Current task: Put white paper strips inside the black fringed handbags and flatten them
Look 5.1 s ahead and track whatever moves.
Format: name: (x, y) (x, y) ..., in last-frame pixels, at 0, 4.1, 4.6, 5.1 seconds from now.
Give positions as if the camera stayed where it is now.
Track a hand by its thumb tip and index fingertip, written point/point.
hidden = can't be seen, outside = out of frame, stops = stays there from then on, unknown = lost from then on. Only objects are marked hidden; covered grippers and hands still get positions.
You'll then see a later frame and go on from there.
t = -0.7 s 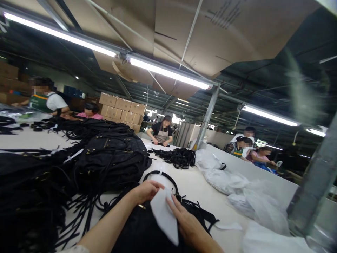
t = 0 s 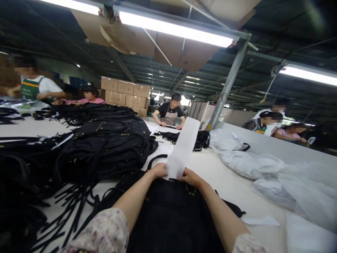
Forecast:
black fringed handbag: (168, 214) outside outside outside
white paper strip: (182, 150) outside hidden hidden
left hand: (172, 170)/(171, 169) outside unknown

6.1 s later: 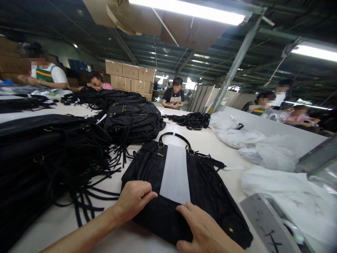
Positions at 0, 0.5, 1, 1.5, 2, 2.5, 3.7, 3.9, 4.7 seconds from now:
black fringed handbag: (176, 193) (175, 195) (176, 193) (176, 184) (176, 184) (174, 178) (168, 176) (168, 177) (173, 178)
left hand: (157, 193)/(146, 200) (158, 196)/(147, 199) (158, 194)/(147, 199) (159, 186)/(154, 189) (166, 177)/(161, 178) (174, 178)/(177, 180) (199, 192)/(199, 188) (199, 194)/(199, 190) (180, 194)/(180, 199)
right hand: (186, 244)/(177, 216) (184, 221)/(181, 224) (170, 242)/(164, 210) (168, 214)/(170, 199) (183, 202)/(186, 194) (179, 184)/(178, 182) (229, 210)/(221, 197) (226, 207)/(218, 196) (213, 208)/(203, 201)

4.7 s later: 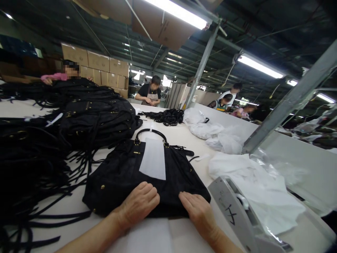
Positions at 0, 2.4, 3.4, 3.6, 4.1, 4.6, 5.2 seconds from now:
black fringed handbag: (148, 179) (143, 178) (154, 181) (156, 181) (154, 182) (153, 177) (156, 188)
left hand: (156, 196)/(156, 201) (125, 219)/(136, 217) (111, 204)/(119, 185) (112, 195)/(109, 190) (98, 204)/(95, 212) (106, 197)/(96, 206) (130, 180)/(135, 181)
right hand: (186, 200)/(178, 196) (142, 204)/(135, 190) (138, 197)/(125, 190) (138, 204)/(120, 196) (141, 216)/(115, 215) (127, 222)/(115, 218) (127, 220)/(114, 222)

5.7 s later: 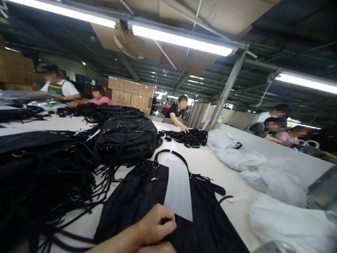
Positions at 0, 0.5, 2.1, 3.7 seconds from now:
black fringed handbag: (171, 214) (166, 216) (170, 227) (170, 229)
white paper strip: (179, 190) (179, 190) (179, 190) (172, 209)
left hand: (173, 228)/(172, 236) (178, 248)/(174, 245) (166, 251)/(172, 250) (161, 245)/outside

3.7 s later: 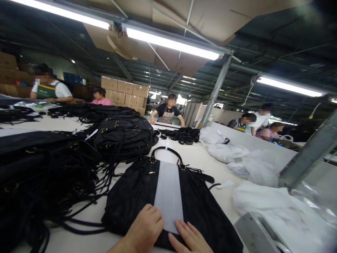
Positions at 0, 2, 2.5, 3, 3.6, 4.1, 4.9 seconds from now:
black fringed handbag: (168, 207) (173, 193) stops
white paper strip: (169, 197) (169, 191) (168, 190) (168, 185) stops
gray tape dispenser: (261, 235) (261, 235) (261, 235) (261, 235) (261, 235) outside (257, 236)
left hand: (161, 225)/(159, 231) (155, 216)/(154, 213) (152, 214)/(154, 196) (171, 215)/(174, 202) (170, 210)/(177, 202) (171, 212)/(176, 207) (171, 212)/(176, 207)

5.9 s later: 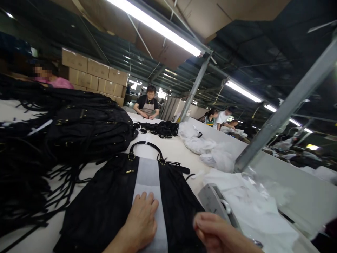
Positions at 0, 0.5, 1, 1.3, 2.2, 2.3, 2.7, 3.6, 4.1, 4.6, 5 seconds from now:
white paper strip: (148, 187) (147, 184) (147, 184) (147, 184) (149, 185) (148, 184) (149, 184) (147, 189) (146, 181) stops
piece of clear tape: (197, 214) (154, 183) (154, 183) (155, 181) (157, 186) (157, 186) hidden hidden hidden hidden hidden
piece of clear tape: hidden hidden hidden hidden hidden hidden hidden outside (140, 183) stops
left hand: (154, 219)/(158, 203) (155, 221)/(157, 207) (155, 219)/(159, 204) (156, 220)/(160, 203) (152, 218)/(159, 203) (150, 217)/(158, 203) (151, 212)/(157, 204) (150, 217)/(155, 204) (157, 222)/(155, 205) stops

